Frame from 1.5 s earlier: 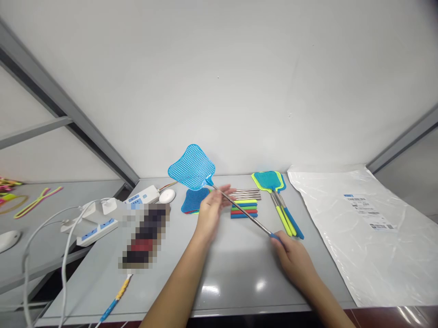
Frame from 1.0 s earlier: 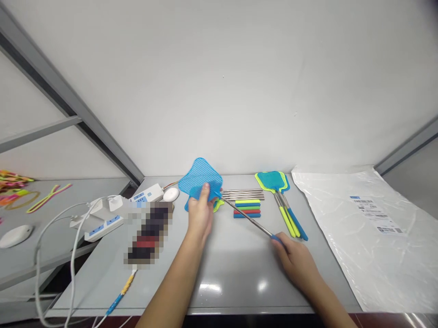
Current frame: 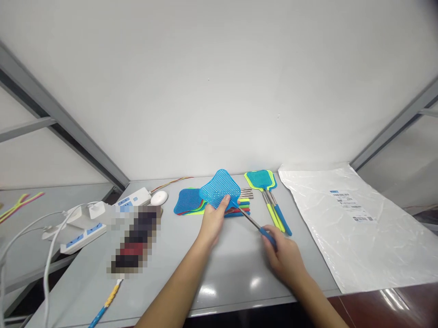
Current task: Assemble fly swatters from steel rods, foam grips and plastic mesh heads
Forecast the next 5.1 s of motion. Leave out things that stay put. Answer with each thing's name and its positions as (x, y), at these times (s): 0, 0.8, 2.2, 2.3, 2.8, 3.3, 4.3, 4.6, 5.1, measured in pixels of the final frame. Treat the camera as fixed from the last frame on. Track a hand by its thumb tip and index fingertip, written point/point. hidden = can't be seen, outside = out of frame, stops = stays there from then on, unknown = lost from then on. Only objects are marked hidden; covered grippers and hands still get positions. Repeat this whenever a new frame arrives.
blue fly swatter: (244, 214) (271, 198) (281, 202) stops
blue mesh swatter head: (189, 200) (189, 200) (189, 194) (192, 192) (194, 240) (186, 240) stops
telescopic steel rod: hidden hidden hidden hidden hidden hidden (232, 176) (242, 184) (264, 184)
blue foam grip: (234, 215) (234, 215) (234, 215) (234, 215) (234, 215) (234, 215) (236, 219) (229, 223) (238, 211)
left hand: (229, 197)/(232, 195) (213, 195)/(215, 193) (198, 196)/(188, 183) (200, 196)/(191, 182) (208, 247)/(206, 229) (203, 243)/(202, 231) (224, 224)/(226, 221) (220, 215)/(225, 212) (239, 185)/(242, 190)
right hand: (265, 238)/(263, 230) (279, 210)/(281, 211) (243, 219)/(242, 220) (244, 217)/(243, 218) (241, 196)/(240, 198) (234, 189)/(234, 192) (240, 183)/(236, 178) (247, 193)/(248, 198) (259, 187)/(256, 200)

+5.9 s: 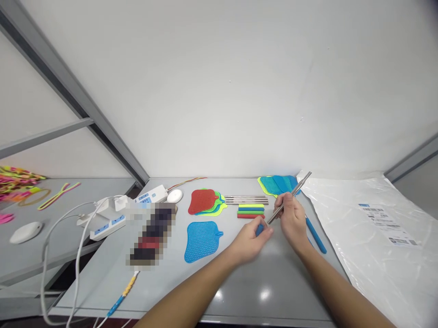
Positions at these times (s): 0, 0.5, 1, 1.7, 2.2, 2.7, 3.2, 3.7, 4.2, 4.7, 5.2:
telescopic steel rod: (290, 198) (279, 199) (271, 201) (266, 213) (254, 214) (243, 229) (244, 232) (245, 232) (251, 218) (248, 224) (245, 235)
blue foam grip: (259, 230) (260, 229) (258, 227) (253, 244) (224, 216) (221, 220) (230, 226) (231, 226) (236, 207) (233, 217) (229, 232)
left hand: (272, 229)/(268, 233) (273, 228)/(277, 229) (271, 226)/(271, 230) (269, 223)/(268, 227) (211, 185)/(234, 193) (209, 184)/(228, 194) (219, 189)/(234, 209) (221, 189)/(234, 209) (241, 207)/(236, 201) (236, 222)/(237, 219) (213, 226)/(217, 226)
right hand: (288, 194)/(278, 206) (275, 197)/(270, 209) (263, 203)/(263, 214) (267, 198)/(266, 205) (259, 216)/(260, 215) (245, 233)/(248, 239) (243, 235)/(247, 241) (242, 234)/(248, 242) (250, 220)/(255, 232) (248, 227)/(254, 239) (245, 238)/(252, 250)

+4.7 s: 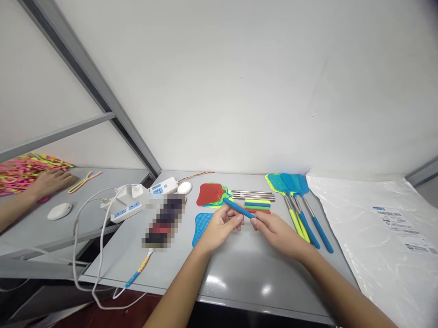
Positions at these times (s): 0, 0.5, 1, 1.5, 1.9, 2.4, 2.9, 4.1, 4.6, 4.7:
blue mesh swatter head: (205, 228) (205, 228) (205, 228) (205, 228) (205, 234) (223, 229) (269, 190) (281, 180) stops
telescopic steel rod: (253, 217) (250, 226) (247, 231) (226, 252) (187, 247) (199, 237) (249, 229) (255, 211) stops
blue foam grip: (239, 209) (235, 222) (232, 229) (215, 255) (176, 266) (192, 270) (237, 261) (241, 227) stops
left hand: (242, 214)/(243, 212) (220, 217)/(223, 217) (213, 226)/(215, 229) (220, 261)/(216, 261) (183, 255)/(184, 265) (197, 235)/(207, 244) (251, 226)/(260, 235) (261, 206)/(257, 223) (261, 205)/(252, 220) (261, 205)/(252, 219)
right hand: (253, 219)/(259, 231) (250, 229)/(257, 242) (247, 232)/(255, 242) (223, 256)/(228, 262) (216, 225)/(224, 217) (230, 226)/(236, 231) (274, 199)/(277, 205) (276, 189)/(274, 199) stops

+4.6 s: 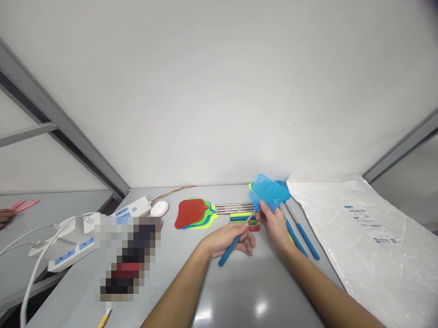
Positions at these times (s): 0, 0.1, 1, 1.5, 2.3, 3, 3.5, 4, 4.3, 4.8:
blue mesh swatter head: (268, 193) (267, 192) (266, 193) (266, 193) (266, 192) (265, 192) (265, 194) (263, 192) (263, 191) (193, 179)
telescopic steel rod: (242, 230) (242, 229) (239, 229) (239, 230) (238, 232) (237, 232) (239, 234) (243, 236) (247, 239) (226, 216)
blue foam grip: (229, 251) (228, 251) (225, 250) (225, 250) (225, 250) (224, 250) (227, 254) (231, 262) (238, 266) (237, 227)
left hand: (248, 222)/(240, 240) (248, 222)/(240, 240) (244, 218)/(240, 238) (245, 217)/(239, 238) (244, 218)/(238, 239) (244, 219)/(237, 239) (245, 218)/(244, 237) (249, 219)/(246, 239) (252, 218)/(251, 238) (215, 209)/(232, 208)
right hand: (261, 202)/(260, 213) (261, 202)/(259, 213) (260, 203)/(258, 212) (260, 203)/(259, 213) (260, 203)/(259, 214) (260, 203)/(259, 213) (258, 205)/(258, 215) (257, 205)/(260, 215) (258, 204)/(264, 219) (241, 232)/(238, 227)

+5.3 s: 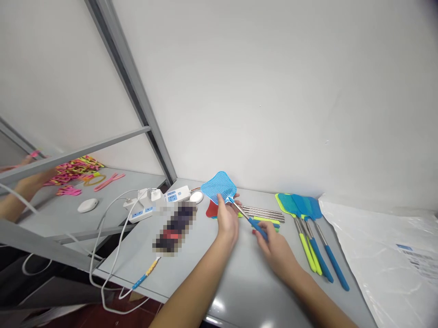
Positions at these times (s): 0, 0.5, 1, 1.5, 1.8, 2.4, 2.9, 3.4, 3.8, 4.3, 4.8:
blue mesh swatter head: (220, 188) (225, 189) (225, 198) (225, 241) (221, 236) (204, 203) (217, 196) (188, 179) (192, 173) (172, 162) (170, 145)
telescopic steel rod: (246, 217) (250, 221) (255, 231) (262, 284) (262, 281) (256, 260) (257, 244) (248, 237) (251, 231) (246, 225) (240, 206)
blue foam grip: (259, 229) (260, 234) (266, 241) (277, 301) (283, 304) (292, 299) (287, 279) (300, 288) (301, 281) (327, 294) (358, 309)
left hand: (220, 194)/(233, 194) (230, 194)/(237, 195) (236, 207)/(246, 209) (238, 252)/(245, 252) (232, 245)/(241, 245) (223, 216)/(230, 221) (255, 236)/(265, 245) (220, 205)/(227, 211) (254, 228)/(265, 239) (226, 204)/(236, 209) (247, 206)/(253, 217)
right hand: (258, 233)/(257, 228) (257, 236)/(256, 238) (258, 239)/(256, 239) (269, 298)/(265, 300) (276, 302)/(272, 303) (285, 296)/(282, 301) (277, 271)/(278, 282) (293, 283)/(294, 294) (293, 274)/(292, 281) (319, 293)/(314, 295) (295, 262)/(298, 271)

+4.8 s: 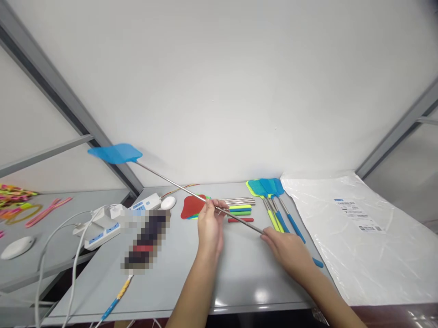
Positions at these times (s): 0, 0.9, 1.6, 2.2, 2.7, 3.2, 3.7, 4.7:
blue mesh swatter head: (116, 154) (106, 126) (100, 150) (102, 138) (121, 126) (133, 131) (132, 157) (174, 122)
telescopic steel rod: (209, 202) (211, 185) (201, 195) (207, 190) (210, 187) (212, 190) (220, 204) (240, 195)
blue foam grip: (309, 258) (302, 234) (297, 237) (299, 237) (285, 238) (279, 239) (286, 240) (281, 241)
left hand: (213, 200)/(221, 208) (228, 185)/(237, 195) (196, 188)/(207, 193) (230, 197)/(240, 204) (258, 212)/(270, 218) (220, 196)/(235, 195) (213, 194)/(222, 203) (261, 212)/(271, 227)
right hand: (263, 238)/(268, 244) (293, 231)/(295, 236) (290, 237)/(294, 237) (291, 236)/(294, 238) (279, 236)/(284, 243) (271, 236)/(275, 243) (276, 238)/(281, 242) (272, 238)/(275, 248)

